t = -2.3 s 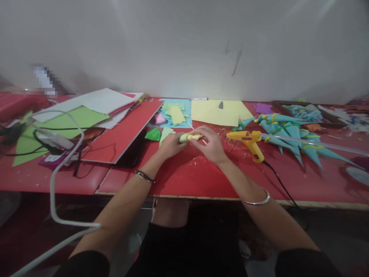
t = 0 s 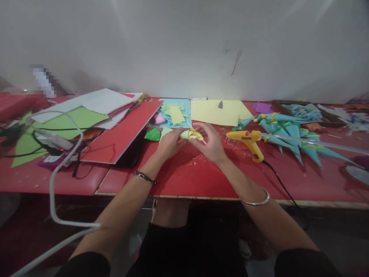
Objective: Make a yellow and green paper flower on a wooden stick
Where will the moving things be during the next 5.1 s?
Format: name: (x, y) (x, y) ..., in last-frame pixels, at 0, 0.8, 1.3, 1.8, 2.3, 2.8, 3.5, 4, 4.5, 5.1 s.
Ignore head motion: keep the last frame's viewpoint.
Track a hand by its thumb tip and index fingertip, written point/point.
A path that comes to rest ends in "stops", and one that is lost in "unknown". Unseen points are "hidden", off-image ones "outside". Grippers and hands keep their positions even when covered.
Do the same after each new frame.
yellow and light green paper flower: (190, 135) (188, 139) (188, 141) (188, 141) (188, 142) (188, 139) (187, 139) (188, 140) (188, 142) (186, 138)
left hand: (185, 140)/(185, 137) (187, 144)/(186, 143) (189, 144)/(188, 145) (191, 147)/(190, 145) (191, 148)/(189, 147) (190, 147)/(190, 143) (191, 146)/(190, 140) (192, 145)/(187, 141) (191, 146)/(186, 143) (194, 145)/(193, 142)
right hand: (190, 138)/(192, 127) (189, 141)/(187, 138) (190, 141)/(188, 140) (190, 140)/(189, 141) (191, 141)/(189, 141) (190, 140)/(189, 137) (191, 138)/(188, 134) (192, 135)/(190, 138) (191, 136)/(191, 140) (185, 146)/(183, 137)

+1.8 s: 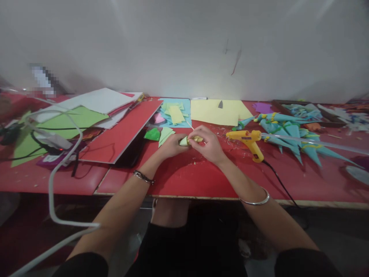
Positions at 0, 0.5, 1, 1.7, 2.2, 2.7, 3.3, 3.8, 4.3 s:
right hand: (190, 140)/(189, 141) (190, 140)/(189, 141) (190, 140)/(188, 136) (191, 137)/(188, 134) (192, 134)/(190, 137) (191, 136)/(190, 139) (185, 146)/(183, 136) stops

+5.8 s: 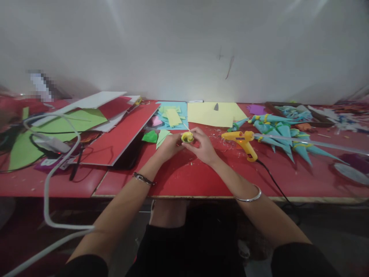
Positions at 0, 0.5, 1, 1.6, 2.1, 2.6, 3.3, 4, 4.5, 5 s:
yellow and light green paper flower: (187, 138) (185, 143) (185, 144) (186, 146) (186, 145) (185, 146) (190, 138) (194, 138) (196, 139) (197, 142)
left hand: (185, 145)/(186, 143) (183, 144)/(185, 144) (178, 145)/(179, 146) (182, 148)/(184, 147) (183, 149)/(184, 147) (183, 151)/(182, 150) (190, 152)/(185, 156) (194, 150)/(182, 152) (197, 156)/(189, 158) (193, 151)/(192, 151)
right hand: (182, 144)/(182, 138) (182, 147)/(178, 141) (180, 150)/(177, 141) (178, 153)/(178, 146) (179, 152)/(177, 143) (179, 152)/(177, 144) (183, 143)/(183, 142) (187, 138)/(185, 140) (188, 142)/(190, 143) (184, 144)/(190, 147)

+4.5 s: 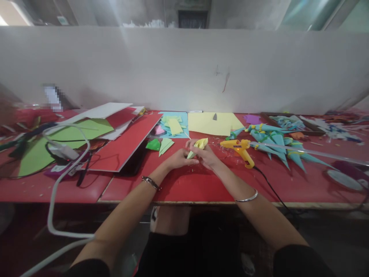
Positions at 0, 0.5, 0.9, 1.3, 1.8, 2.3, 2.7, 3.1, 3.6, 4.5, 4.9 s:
yellow and light green paper flower: (197, 147) (198, 149) (194, 156) (196, 154) (195, 151) (197, 144) (197, 140) (197, 141) (198, 138) (196, 141) (195, 146)
left hand: (198, 163)/(191, 164) (195, 158)/(193, 158) (189, 158)/(194, 157) (189, 156)/(191, 158) (191, 157)/(190, 159) (196, 157)/(193, 161) (195, 151)/(193, 159) (188, 147)/(185, 159) (194, 151)/(194, 160) (191, 153)/(187, 160) (189, 154)/(186, 159)
right hand: (190, 149)/(192, 150) (187, 151)/(191, 154) (184, 156)/(188, 159) (185, 154)/(188, 158) (185, 153)/(188, 155) (189, 145)/(190, 146) (199, 137)/(194, 138) (201, 135)/(196, 135) (199, 137)/(193, 138) (189, 147)/(187, 143) (186, 152)/(186, 148)

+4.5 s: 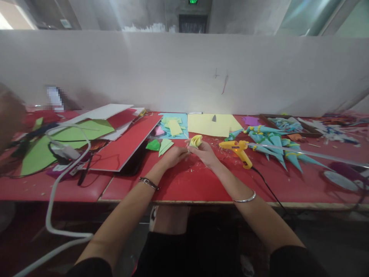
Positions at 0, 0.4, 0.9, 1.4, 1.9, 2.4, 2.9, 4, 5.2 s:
yellow and light green paper flower: (195, 142) (194, 147) (193, 151) (191, 150) (189, 149) (188, 149) (187, 151) (185, 151) (188, 152)
left hand: (190, 153)/(186, 160) (188, 154)/(185, 160) (184, 153)/(186, 156) (183, 154)/(184, 156) (184, 154)/(185, 156) (183, 154)/(185, 155) (182, 151)/(184, 150) (183, 150)/(182, 151) (162, 142)/(154, 136)
right hand: (188, 147)/(186, 144) (185, 152)/(185, 148) (184, 154)/(184, 152) (183, 154)/(183, 150) (183, 155)/(181, 148) (183, 155)/(181, 147) (182, 157)/(180, 148) (186, 151)/(179, 148) (185, 161)/(182, 152)

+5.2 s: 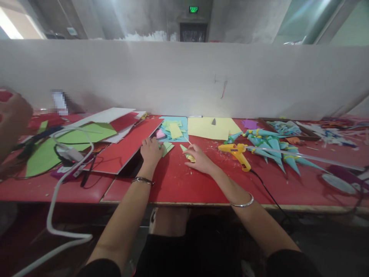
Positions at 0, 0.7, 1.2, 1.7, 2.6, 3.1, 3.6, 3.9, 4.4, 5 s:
stack of dark green paper leaves: hidden (176, 145) (179, 151) (182, 153) (182, 149) (182, 148) (182, 151) stops
left hand: (162, 145)/(156, 139) (175, 149)/(177, 133) (189, 153)/(187, 144) (189, 156)/(189, 138) (188, 159)/(193, 139) (182, 153)/(181, 136) (184, 154)/(184, 138) (184, 153)/(184, 139) (182, 152)/(183, 141) (185, 154)/(187, 144)
right hand: (185, 163)/(182, 155) (188, 150)/(186, 141) (186, 151)/(183, 148) (187, 151)/(183, 150) unknown

